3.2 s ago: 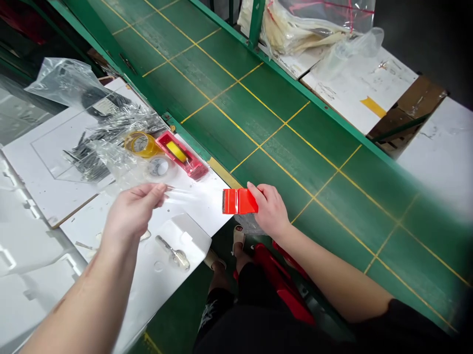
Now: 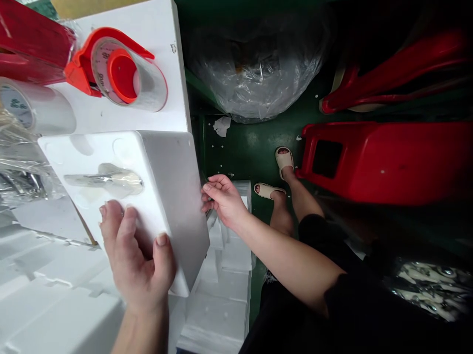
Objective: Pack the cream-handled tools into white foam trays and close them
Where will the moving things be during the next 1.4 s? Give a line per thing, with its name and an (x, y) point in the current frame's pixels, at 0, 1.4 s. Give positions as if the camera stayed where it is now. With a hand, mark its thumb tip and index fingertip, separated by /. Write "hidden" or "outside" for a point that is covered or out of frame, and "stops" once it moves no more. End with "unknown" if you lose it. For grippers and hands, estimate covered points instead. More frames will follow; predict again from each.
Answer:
clear tape strip: (205, 197) (209, 206)
right hand: (205, 186)/(210, 182) (211, 217)/(214, 210)

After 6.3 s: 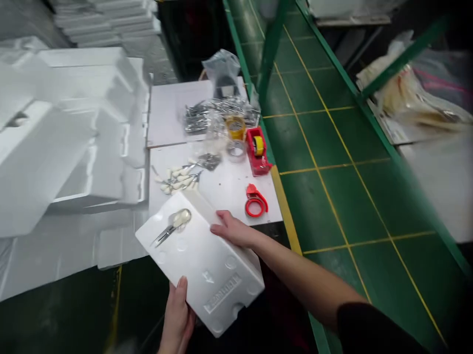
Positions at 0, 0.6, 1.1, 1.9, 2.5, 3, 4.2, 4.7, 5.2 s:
red handheld tape dispenser: (255, 203) (247, 203) (284, 207) (286, 212) (278, 209) (265, 209) (194, 268) hidden hidden
closed white foam tray box: (201, 262) (177, 225) stops
clear tape strip: hidden hidden hidden (261, 210) (241, 203) (251, 200) outside hidden hidden
left hand: (185, 274)/(182, 263) (189, 256)/(187, 246) (248, 197)/(272, 206) (251, 195)/(266, 212) (219, 187)/(223, 190) (250, 199)/(250, 202) unknown
right hand: (210, 226)/(216, 210) (247, 194)/(255, 181) (299, 209)/(292, 194) (300, 212)/(296, 196) (299, 213)/(286, 194) (275, 211)/(268, 203) (76, 278)/(97, 271) unknown

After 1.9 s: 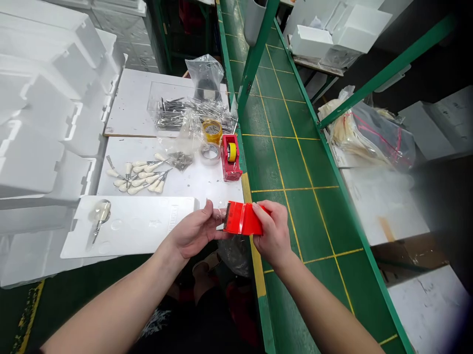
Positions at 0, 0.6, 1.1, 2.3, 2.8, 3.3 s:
red handheld tape dispenser: (243, 218) (238, 215) (230, 215) (121, 279) hidden hidden
clear tape strip: (222, 215) (204, 208) (215, 205) hidden hidden hidden
left hand: (214, 199)/(227, 218) (182, 189)/(187, 192) (215, 204)/(214, 207) unknown
right hand: (259, 220)/(254, 204) (258, 220)/(247, 202) (239, 218)/(234, 209) outside unknown

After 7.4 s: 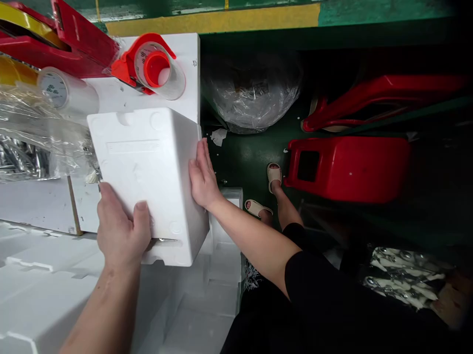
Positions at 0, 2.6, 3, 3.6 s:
closed white foam tray box: (148, 182) outside outside hidden
left hand: (145, 198)/(107, 180) (110, 137)/(118, 148) (94, 164)/(102, 168) unknown

